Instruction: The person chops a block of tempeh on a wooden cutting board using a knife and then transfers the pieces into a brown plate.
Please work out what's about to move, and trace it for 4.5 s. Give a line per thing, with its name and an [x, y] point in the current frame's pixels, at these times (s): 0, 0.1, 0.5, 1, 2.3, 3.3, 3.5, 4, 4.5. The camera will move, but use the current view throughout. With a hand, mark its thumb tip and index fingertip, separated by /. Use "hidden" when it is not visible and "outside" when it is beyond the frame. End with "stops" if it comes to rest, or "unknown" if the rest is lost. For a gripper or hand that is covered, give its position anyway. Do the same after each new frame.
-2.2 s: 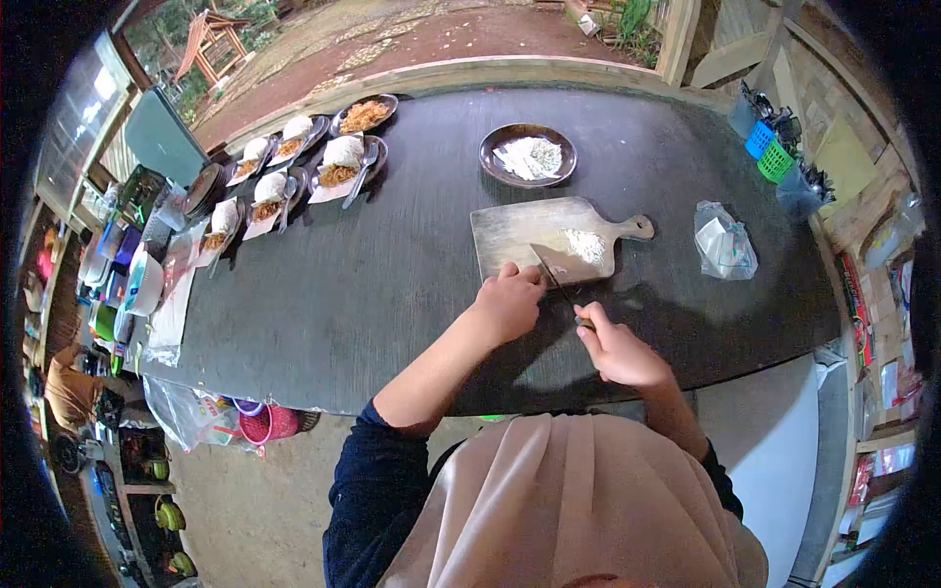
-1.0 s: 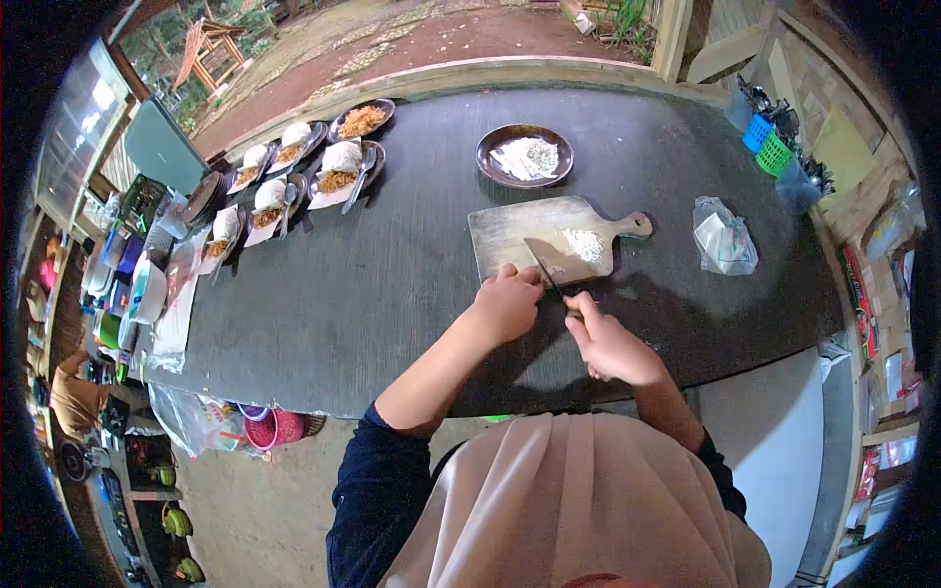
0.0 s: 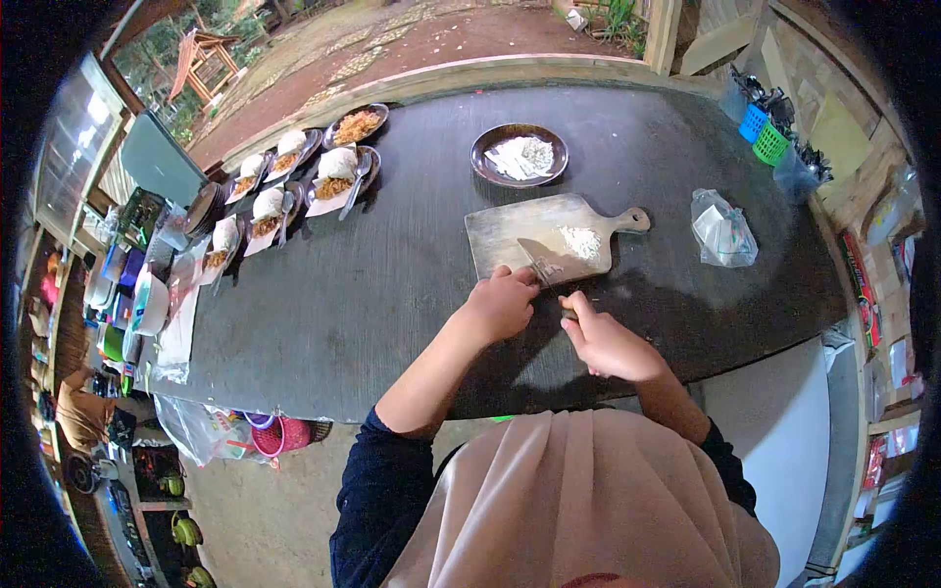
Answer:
kitchen knife: [548, 285] [546, 287] [544, 284] [547, 286] [544, 287] [538, 279] [539, 275] [534, 264] [564, 303]
right hand: [564, 325]/[567, 311] [559, 327]/[560, 305] [557, 322]/[558, 301] [562, 324]/[562, 307] [557, 322]/[559, 306] [549, 316]/[553, 294] [552, 310]/[555, 294] [545, 299]/[546, 280] [582, 350]/[584, 322]

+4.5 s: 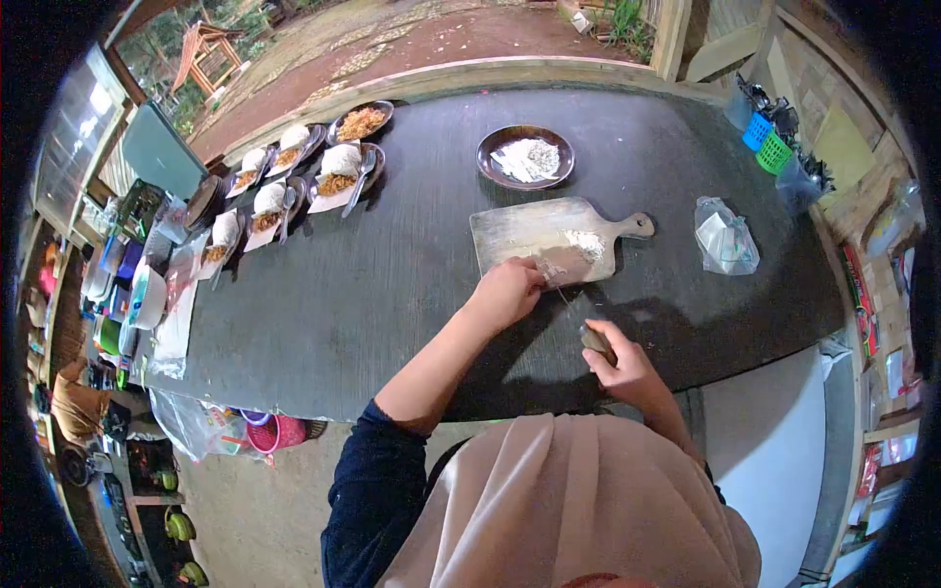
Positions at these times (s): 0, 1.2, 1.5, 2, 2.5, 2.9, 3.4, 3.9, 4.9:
left hand: [535, 292]/[538, 288] [526, 314]/[538, 288] stops
right hand: [586, 355]/[589, 327] [589, 366]/[589, 346] [591, 365]/[590, 350] [584, 356]/[583, 340] [591, 363]/[591, 345] [590, 364]/[590, 345] [594, 367]/[592, 349] [595, 364]/[592, 345] [595, 360]/[591, 340]

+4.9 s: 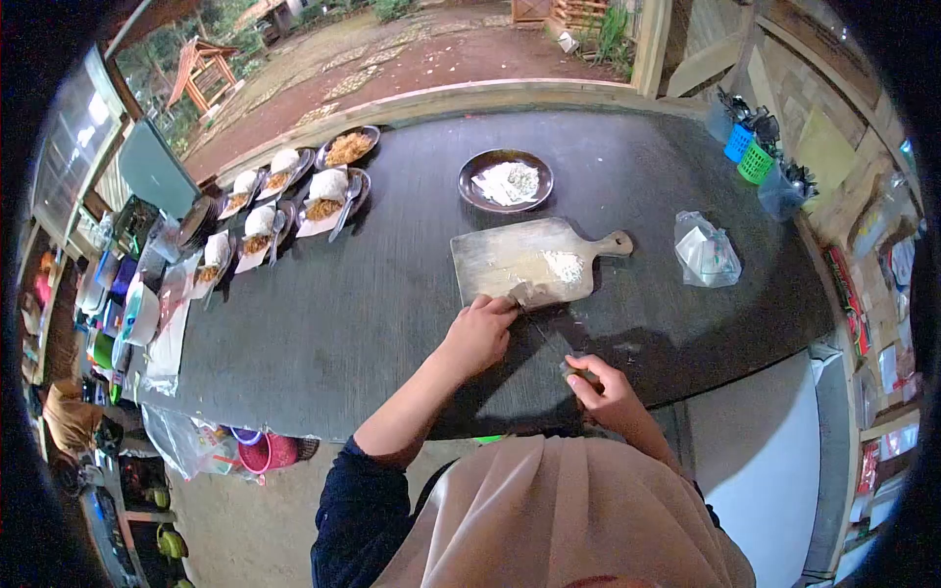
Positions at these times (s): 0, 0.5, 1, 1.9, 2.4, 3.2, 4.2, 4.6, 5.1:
kitchen knife: [547, 338] [548, 336] [549, 340] [550, 327] [574, 286] [576, 302] [570, 321] [569, 329] [566, 321]
pale tempeh strip: hidden hidden hidden hidden hidden [524, 254] [533, 288] stops
left hand: [502, 335]/[512, 316] [502, 332]/[511, 316] [502, 332]/[512, 315] [501, 226]/[512, 216] [518, 206]/[526, 204] [519, 247]/[516, 242] [514, 315]/[531, 293] [523, 324]/[533, 296] [524, 321]/[529, 297]
right hand: [572, 377]/[568, 358] [571, 384]/[568, 368] [575, 378]/[568, 359] [584, 355]/[572, 340] [606, 318]/[597, 308] [609, 333]/[598, 321] [595, 368]/[590, 342] [592, 373]/[586, 346] [592, 359]/[585, 335]

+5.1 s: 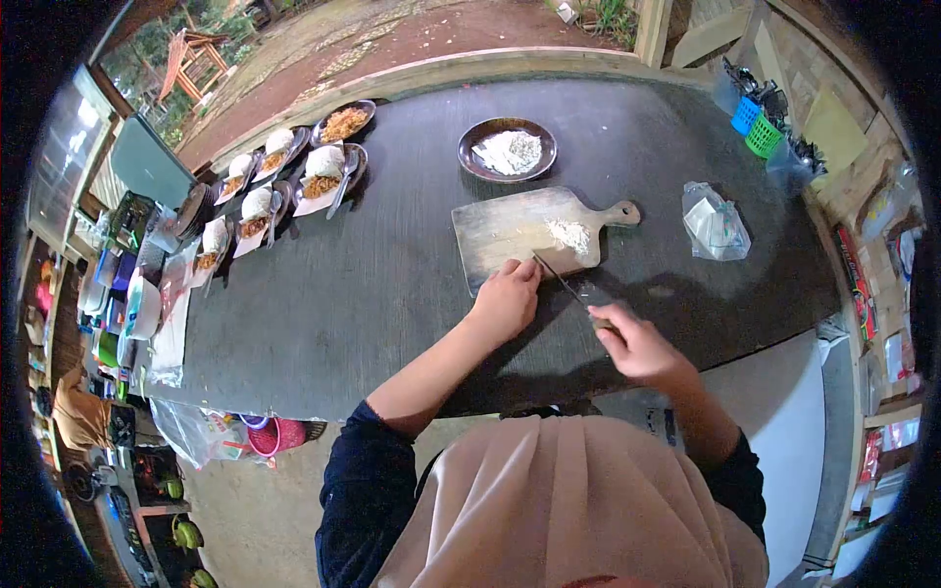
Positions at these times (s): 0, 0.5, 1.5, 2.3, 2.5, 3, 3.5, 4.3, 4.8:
kitchen knife: [573, 294] [563, 300] [560, 292] [565, 296] [567, 288] [553, 289] [568, 287] [551, 281] [553, 294]
right hand: [601, 333]/[593, 309] [582, 344]/[579, 317] [577, 332]/[575, 306] [585, 345]/[582, 320] [591, 333]/[586, 307] [576, 339]/[574, 315] [590, 329]/[585, 303] [570, 322]/[569, 296] [572, 338]/[571, 314]

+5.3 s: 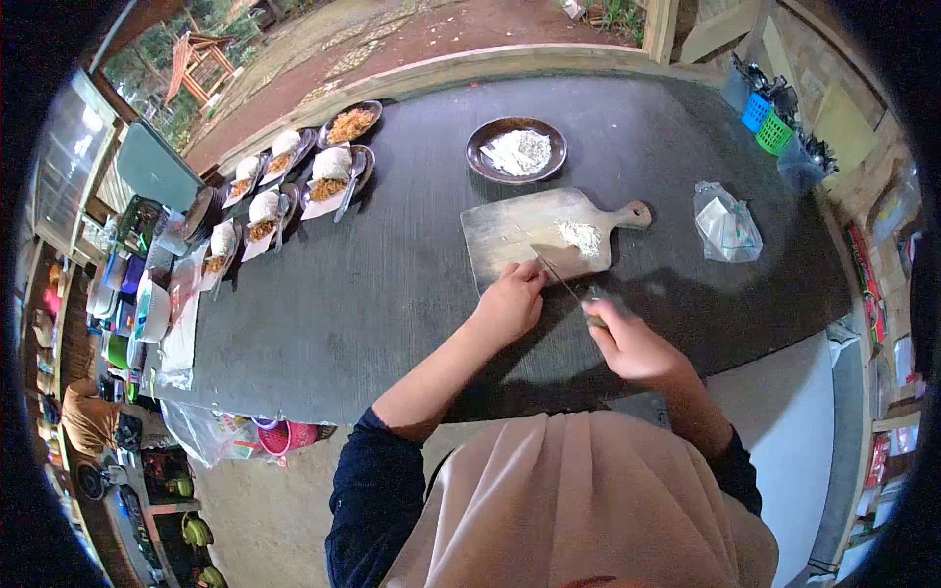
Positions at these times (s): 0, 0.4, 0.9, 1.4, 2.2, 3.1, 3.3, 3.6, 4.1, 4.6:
kitchen knife: [570, 290] [566, 294] [568, 287] [553, 281] [564, 295] [562, 287] [554, 281] [548, 280] [556, 291] [558, 286]
right hand: [591, 332]/[588, 306] [586, 338]/[580, 307] [591, 327]/[582, 295] [578, 326]/[571, 297] [584, 337]/[578, 304] [585, 330]/[578, 301] [576, 323]/[571, 289] [575, 331]/[571, 300] [581, 338]/[574, 309] [581, 323]/[574, 293]

